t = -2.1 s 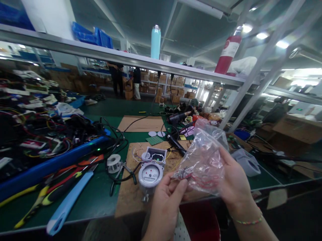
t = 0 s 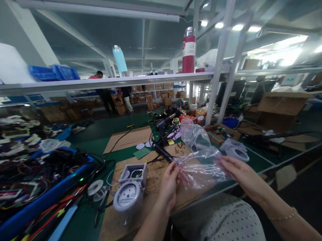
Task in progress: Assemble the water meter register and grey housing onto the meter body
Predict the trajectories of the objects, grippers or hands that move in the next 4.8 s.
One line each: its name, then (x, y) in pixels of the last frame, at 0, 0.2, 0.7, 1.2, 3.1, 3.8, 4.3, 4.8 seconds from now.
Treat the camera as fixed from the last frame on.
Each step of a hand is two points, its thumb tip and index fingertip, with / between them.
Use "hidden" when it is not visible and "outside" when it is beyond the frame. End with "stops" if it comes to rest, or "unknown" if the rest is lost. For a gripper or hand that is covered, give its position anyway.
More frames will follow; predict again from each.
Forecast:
small clear plastic bag of red components: (202, 170) (206, 173) (198, 157) (185, 167) (199, 179) (201, 175) (200, 171) (200, 172)
left hand: (181, 165)/(177, 160) (183, 170)/(178, 162) (183, 161)/(180, 156) (191, 171)/(191, 174) (184, 172)/(184, 171) (183, 160)/(184, 162) (184, 165)/(186, 166) (184, 167)/(186, 168)
right hand: (219, 160)/(217, 158) (222, 160)/(222, 161) (206, 143)/(216, 157) (191, 176)/(196, 184) (198, 179)/(195, 173) (196, 173)/(191, 165) (192, 165)/(189, 163) (192, 165)/(189, 165)

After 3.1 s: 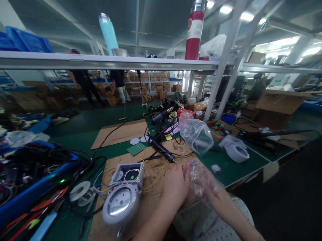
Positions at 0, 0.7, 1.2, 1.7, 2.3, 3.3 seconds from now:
small clear plastic bag of red components: (201, 179) (204, 175) (202, 170) (202, 170) (201, 173) (198, 167)
left hand: (185, 171)/(184, 169) (185, 158)/(185, 160) (185, 163)/(187, 164) (185, 166)/(186, 166) (184, 165)/(185, 165) (181, 164)/(182, 159)
right hand: (202, 179)/(196, 172) (198, 172)/(192, 163) (193, 163)/(190, 161) (193, 163)/(189, 163) (202, 168)/(199, 172) (200, 162)/(202, 162)

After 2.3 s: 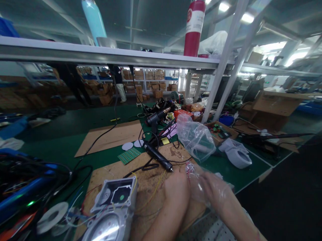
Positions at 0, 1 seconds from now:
small clear plastic bag of red components: (202, 183) (200, 177)
left hand: (183, 175)/(184, 174) (180, 173)/(181, 167)
right hand: (204, 178)/(200, 182) (201, 171)/(203, 171)

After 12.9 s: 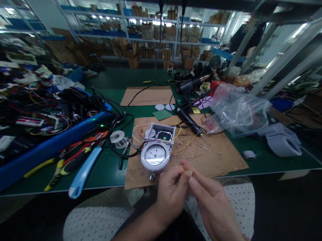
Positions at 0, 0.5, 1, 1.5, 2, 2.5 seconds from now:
left hand: (187, 173)/(190, 183) (193, 178)/(196, 184) (193, 177)/(194, 188) (191, 178)/(194, 183) (200, 179)/(200, 191) (200, 170)/(199, 183)
right hand: (191, 178)/(185, 164) (198, 177)/(191, 171) (195, 180)/(190, 167) (200, 172)/(190, 169) (215, 161)/(211, 159) (212, 158)/(208, 162)

